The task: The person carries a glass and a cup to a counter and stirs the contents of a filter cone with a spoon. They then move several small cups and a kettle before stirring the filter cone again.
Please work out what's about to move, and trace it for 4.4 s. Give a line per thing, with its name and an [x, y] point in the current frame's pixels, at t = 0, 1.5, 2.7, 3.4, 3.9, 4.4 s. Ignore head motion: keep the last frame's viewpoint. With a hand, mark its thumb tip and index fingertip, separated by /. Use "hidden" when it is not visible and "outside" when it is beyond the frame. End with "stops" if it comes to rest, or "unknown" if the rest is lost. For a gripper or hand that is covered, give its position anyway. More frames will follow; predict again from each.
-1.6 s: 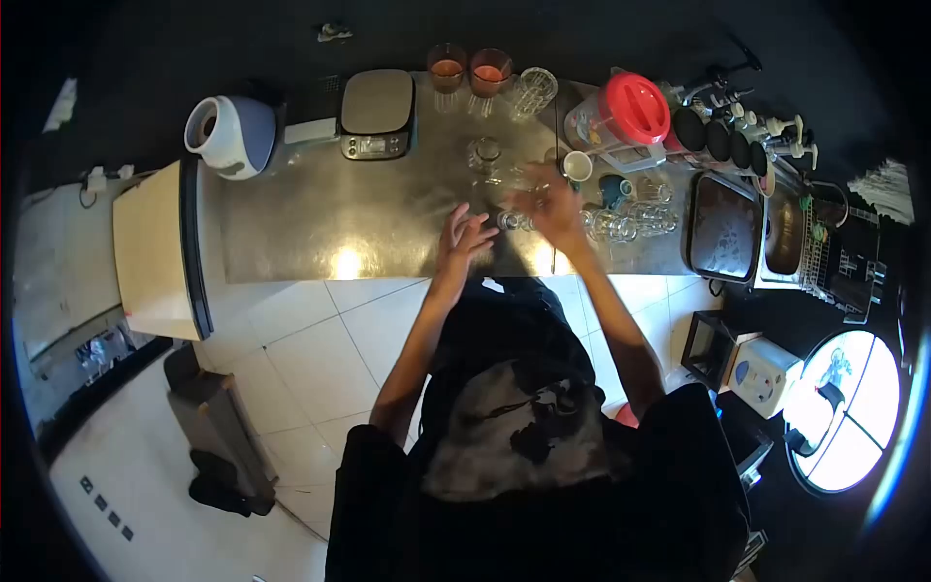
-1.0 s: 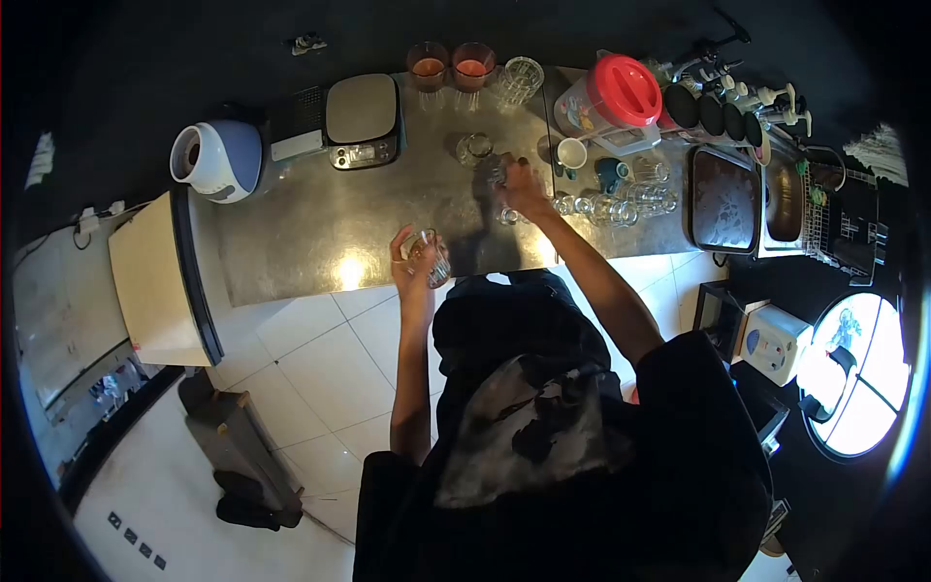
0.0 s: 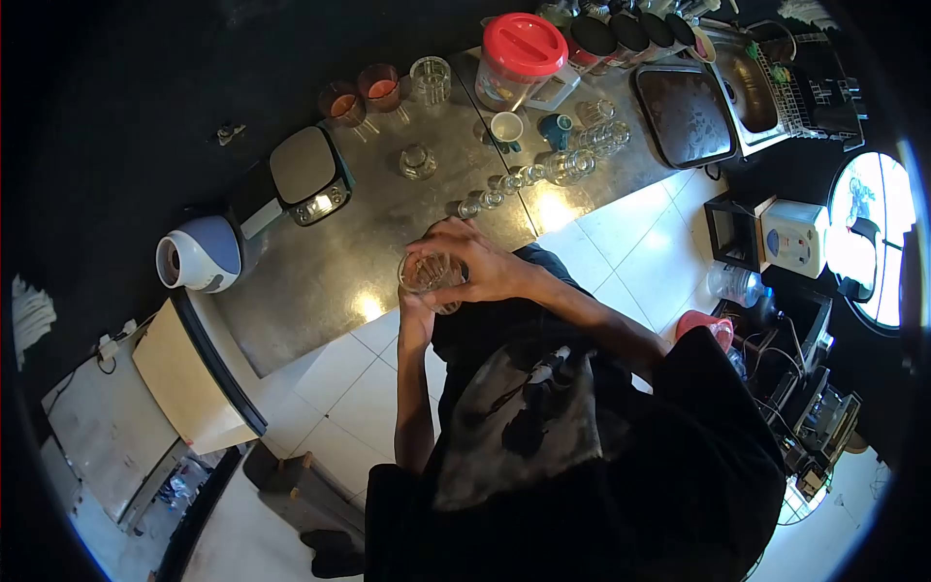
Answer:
clear ribbed glass: [441, 291] [456, 310] [457, 351] [475, 361] [498, 395] [543, 486]
clear ribbed glass: [429, 272] [448, 290] [450, 339] [468, 350] [486, 391] [535, 488]
blue cup with white interior: [506, 129] [441, 231] [437, 309] [454, 318] [455, 373] [516, 491]
blue cup with white interior: [556, 129] [556, 129] [554, 129] [503, 137] [415, 162] [481, 533]
left hand: [424, 296]/[425, 249] [406, 260]/[454, 257] [401, 324]/[452, 303] [421, 339]/[467, 308] [447, 413]/[454, 366] [533, 511]/[509, 490]
right hand: [432, 302]/[412, 246] [447, 259]/[414, 200] [540, 133]/[547, 115] [506, 148]/[492, 126] [411, 175]/[387, 143] [479, 538]/[461, 525]

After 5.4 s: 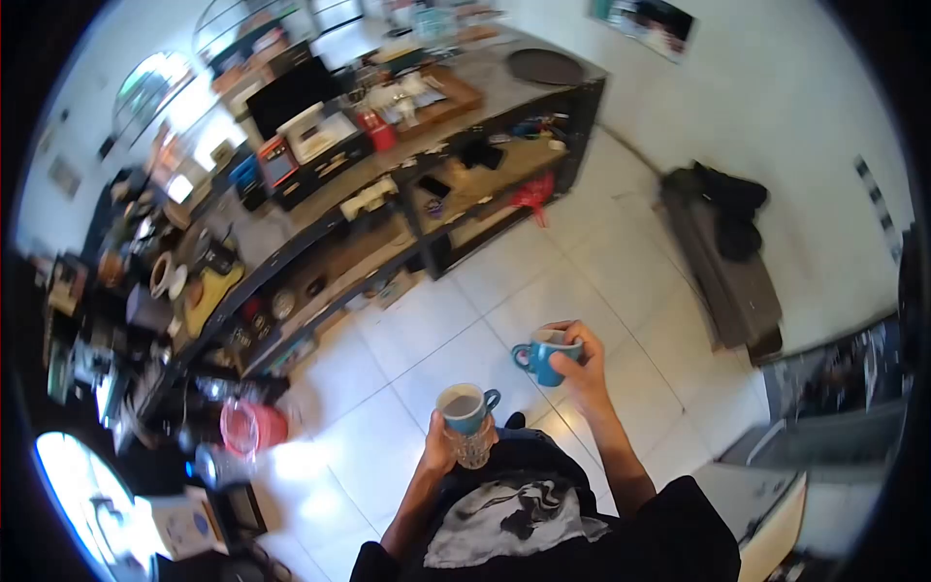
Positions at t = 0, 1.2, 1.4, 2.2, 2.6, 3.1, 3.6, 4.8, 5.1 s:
clear ribbed glass: [473, 453] [364, 226] [320, 242] [210, 285] [219, 277] [228, 282] [204, 270] [219, 275] [220, 276]
clear ribbed glass: [470, 439] [355, 221] [313, 239] [209, 281] [218, 272] [227, 275] [206, 262] [220, 265] [221, 267]
blue cup with white interior: [464, 409] [339, 228] [307, 248] [221, 286] [227, 273] [224, 234] [285, 234] [284, 229] [267, 217]
blue cup with white interior: [550, 358] [371, 136] [327, 162] [257, 237] [270, 197] stops
left hand: [426, 410]/[480, 407] [312, 213]/[351, 206] [276, 240]/[309, 230] [189, 280]/[222, 274] [197, 268]/[228, 262] [208, 260]/[237, 255] [195, 252]/[219, 249] [205, 253]/[229, 252] [207, 257]/[233, 257]
right hand: [551, 357]/[562, 347] [374, 135]/[370, 135] [321, 164]/[327, 150] [245, 245]/[248, 224] [219, 231]/[226, 208] [201, 238]/[207, 215] [262, 239]/[269, 215] [265, 234]/[273, 217] [247, 218]/[257, 198]

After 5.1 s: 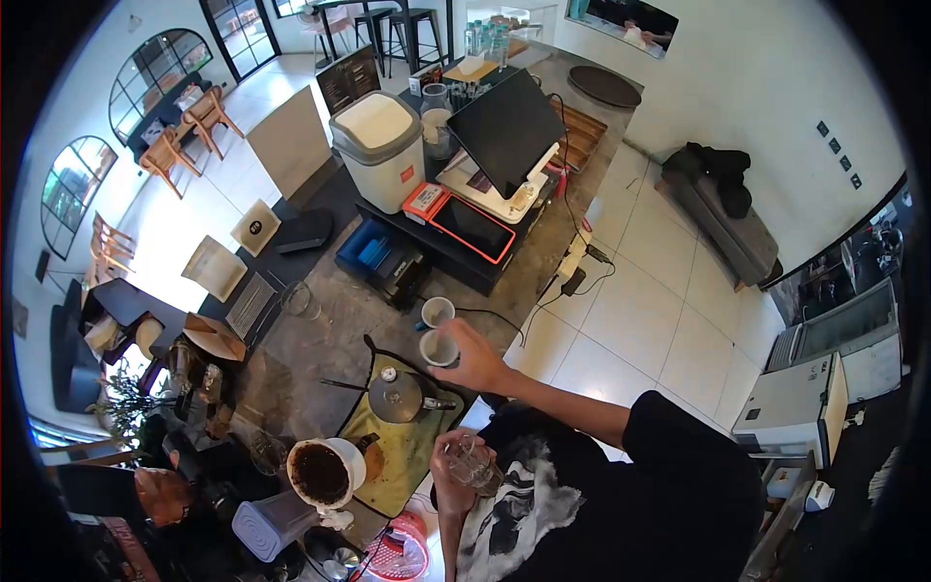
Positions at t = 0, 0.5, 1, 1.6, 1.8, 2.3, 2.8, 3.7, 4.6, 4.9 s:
clear ribbed glass: [479, 471] [452, 493] [414, 499] [419, 507] [418, 510] [392, 514] [359, 500] [250, 378] [291, 395] [297, 396]
clear ribbed glass: [465, 460] [442, 479] [399, 485] [409, 491] [409, 494] [369, 499] [324, 480] [280, 320] [287, 342] [292, 351]
blue cup with white interior: [439, 348] [340, 328] [347, 322] stops
blue cup with white interior: [438, 313] [438, 313] [425, 320] [344, 327] [305, 353] [319, 351] stops
left hand: [430, 458]/[459, 433] [439, 494]/[433, 441] [391, 508]/[388, 447] [402, 510]/[399, 454] [404, 515]/[399, 459] [361, 524]/[351, 453] [291, 514]/[267, 437] [267, 367]/[235, 348] [303, 400]/[285, 371] [310, 401]/[292, 372]
right hand: [433, 368]/[439, 333] [346, 345]/[331, 315] [417, 330]/[403, 296] [353, 349]/[325, 319] [321, 368]/[291, 357] [332, 355]/[299, 344] [352, 516]/[278, 482] [289, 349]/[260, 310] [295, 353]/[269, 332] [298, 360]/[271, 343]

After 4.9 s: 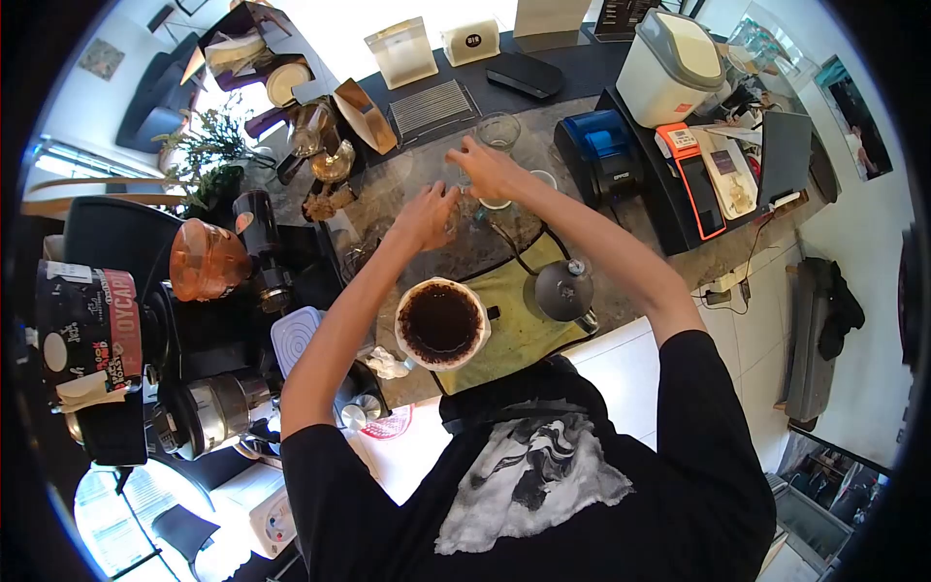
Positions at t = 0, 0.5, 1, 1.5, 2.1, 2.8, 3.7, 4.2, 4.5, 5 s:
left hand: [451, 237]/[453, 198] [457, 247]/[457, 197] [441, 206]/[423, 171] [398, 399]/[399, 374] [404, 376]/[384, 354] [407, 360]/[400, 345] [412, 364]/[407, 354] [416, 363]/[413, 359] stops
right hand: [466, 191]/[449, 157] [468, 200]/[451, 163] [521, 185]/[536, 185] [589, 279]/[593, 262] [567, 288]/[595, 255] [593, 267]/[613, 241] [350, 248]/[363, 240] [366, 247]/[382, 243] [354, 253]/[367, 245] [355, 258]/[371, 251]

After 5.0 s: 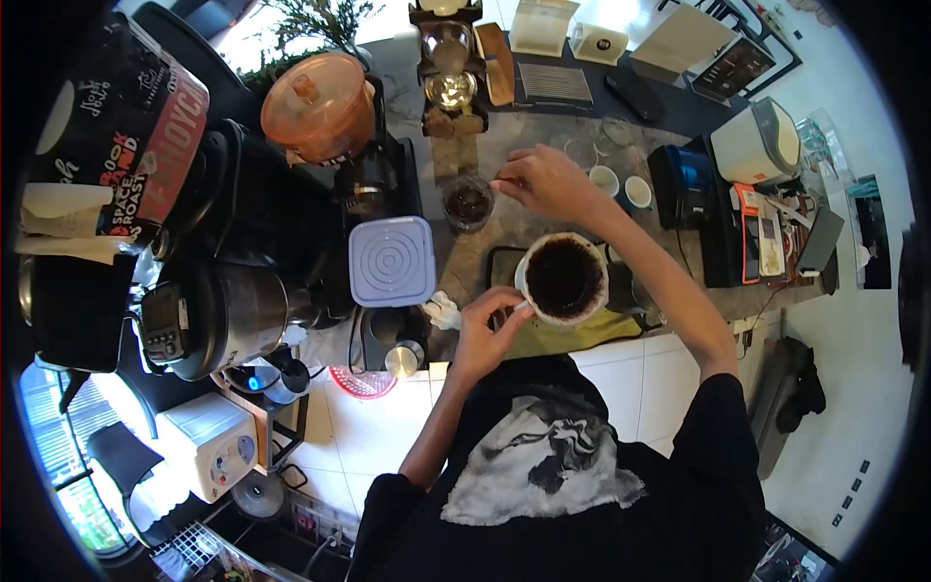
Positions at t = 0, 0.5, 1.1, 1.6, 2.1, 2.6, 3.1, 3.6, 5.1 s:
metal spoon: [482, 189] [504, 188] [610, 238] [616, 269] [618, 281] [610, 282] [613, 282] [598, 279] [616, 283]
left hand: [527, 309]/[521, 308] [529, 309]/[524, 307] [525, 306]/[520, 308] [520, 298]/[521, 309] [518, 293]/[520, 304] [524, 294]/[523, 309] [524, 291]/[522, 305] [519, 294]/[520, 307] [514, 289]/[523, 305]
right hand: [497, 185]/[512, 186] [528, 178]/[535, 184] [653, 221]/[645, 231] [637, 265]/[640, 258] [647, 277]/[647, 269] [643, 281]/[645, 276] [641, 282]/[645, 280] [613, 281]/[616, 287] [639, 283]/[641, 279]

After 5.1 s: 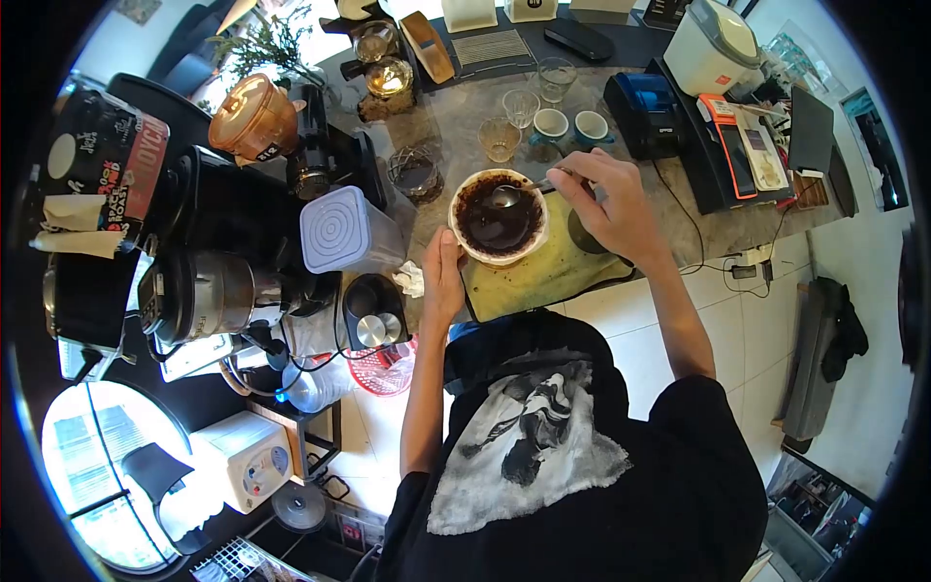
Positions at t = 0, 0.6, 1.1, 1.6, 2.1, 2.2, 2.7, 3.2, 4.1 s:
metal spoon: [527, 191] [539, 172] [531, 196] [527, 183] [531, 171] [531, 164] [535, 141] [546, 154] [538, 197]
left hand: [447, 231]/[466, 249] [441, 229]/[466, 240] [441, 223]/[467, 238] [437, 218]/[462, 235] [429, 209]/[459, 216] [428, 204]/[460, 216] [425, 201]/[458, 218] [432, 206]/[461, 224] [437, 212]/[465, 228]
right hand: [551, 183]/[559, 181] [574, 173]/[578, 170] [556, 189]/[561, 188] [563, 173]/[566, 170] [576, 154]/[573, 154] [580, 148]/[577, 148] [599, 124]/[590, 125] [603, 133]/[596, 136] [554, 181]/[565, 187]

